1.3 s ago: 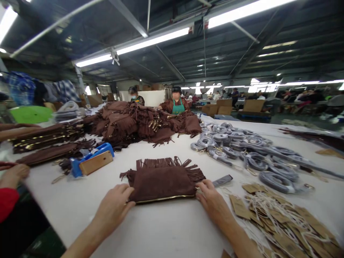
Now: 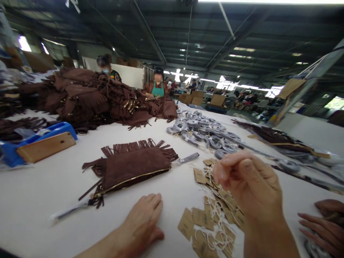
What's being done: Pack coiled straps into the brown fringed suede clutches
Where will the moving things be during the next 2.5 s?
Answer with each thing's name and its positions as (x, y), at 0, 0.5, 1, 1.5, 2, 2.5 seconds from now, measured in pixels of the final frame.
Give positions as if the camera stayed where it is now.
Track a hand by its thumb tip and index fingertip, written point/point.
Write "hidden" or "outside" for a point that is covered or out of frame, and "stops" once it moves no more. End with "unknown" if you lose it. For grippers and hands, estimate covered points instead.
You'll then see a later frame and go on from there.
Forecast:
left hand: (162, 234)/(164, 207) (155, 217)/(162, 217) (158, 204)/(158, 209) (163, 181)/(165, 181) (184, 189)/(187, 188) (189, 187)/(193, 189)
right hand: (240, 159)/(223, 162) (196, 236)/(191, 207) (192, 232)/(190, 204) (197, 223)/(192, 206) (194, 191)/(189, 184) (230, 172)/(227, 171)

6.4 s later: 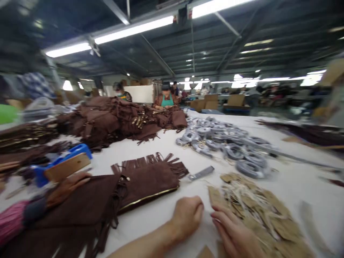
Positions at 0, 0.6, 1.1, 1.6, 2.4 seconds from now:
pile of brown paper tags: (255, 211) (255, 211) outside outside (303, 246)
left hand: (202, 209)/(204, 214) (203, 198)/(201, 206) (234, 254)/(226, 255) outside outside
right hand: (219, 224)/(210, 218) outside unknown

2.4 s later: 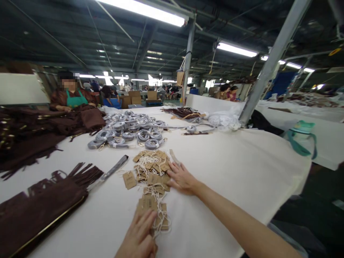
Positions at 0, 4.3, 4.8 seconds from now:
pile of brown paper tags: (152, 183) (155, 168) (155, 168)
left hand: (149, 242)/(152, 250) (141, 199)/(145, 197) (133, 201)/(137, 203)

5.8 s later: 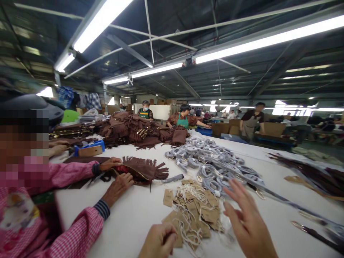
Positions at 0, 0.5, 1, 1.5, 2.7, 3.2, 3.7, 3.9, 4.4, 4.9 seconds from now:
brown fringed suede clutch: (140, 169) (140, 169) (140, 169) (140, 169) (151, 150) outside (135, 245) stops
coiled strap in gray wrap: (212, 186) (212, 186) (212, 180) (216, 171) hidden hidden outside outside (195, 256) outside
left hand: (175, 237)/(176, 243) (196, 218)/(192, 221) (227, 195)/(225, 190) (210, 176)/(214, 165) (154, 123)/(153, 123) outside/(170, 257) unknown
right hand: (218, 204)/(221, 188) (200, 225)/(202, 238) (282, 196)/(279, 202) (247, 189)/(244, 197) unknown

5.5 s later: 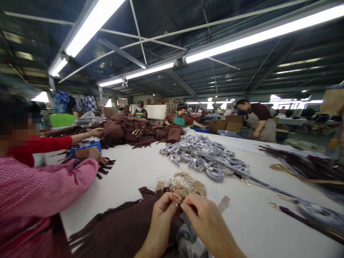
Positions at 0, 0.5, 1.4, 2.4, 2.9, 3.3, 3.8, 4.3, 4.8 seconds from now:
brown fringed suede clutch: (129, 229) (129, 229) (140, 228) (133, 218) (135, 219) (135, 217) (136, 214) (136, 211) (133, 214)
coiled strap in gray wrap: (191, 242) outside stops
left hand: (180, 201)/(180, 202) (172, 183)/(172, 190) (139, 250)/(149, 240) (153, 222)/(158, 219) (161, 230)/(170, 219) (160, 220)/(172, 211) (160, 217)/(167, 211) (157, 221)/(165, 210) (159, 223)/(170, 206)
right hand: (184, 203)/(185, 214) (195, 195)/(195, 203) outside (174, 252)/outside (175, 243)/outside (176, 239)/(179, 253) (178, 240)/(177, 251) (178, 233)/(176, 242) (167, 220)/(163, 224)

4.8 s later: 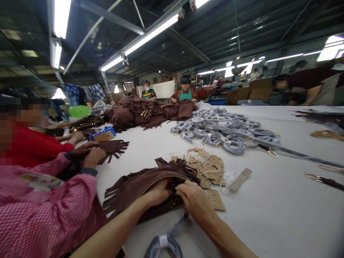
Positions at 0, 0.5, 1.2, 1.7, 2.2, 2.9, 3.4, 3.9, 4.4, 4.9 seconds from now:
brown fringed suede clutch: (148, 186) (151, 187) (149, 188) (148, 188) (149, 188) (151, 191) (149, 191) (144, 195) stops
left hand: (173, 193)/(183, 179) (172, 190)/(178, 184) (174, 189)/(182, 190) (173, 189)/(182, 186) (176, 187)/(185, 186) (174, 204)/(178, 210) (175, 203)/(177, 210) (182, 195)/(179, 198) (179, 191)/(178, 197) (178, 198)/(179, 204)
right hand: (180, 191)/(176, 194) (184, 194)/(182, 198) (181, 194)/(179, 196) (183, 193)/(177, 191) (184, 192)/(179, 191) (205, 213)/(203, 222) (191, 221)/(190, 229) (183, 199)/(183, 200) (183, 190)/(185, 197) (182, 194)/(185, 200)

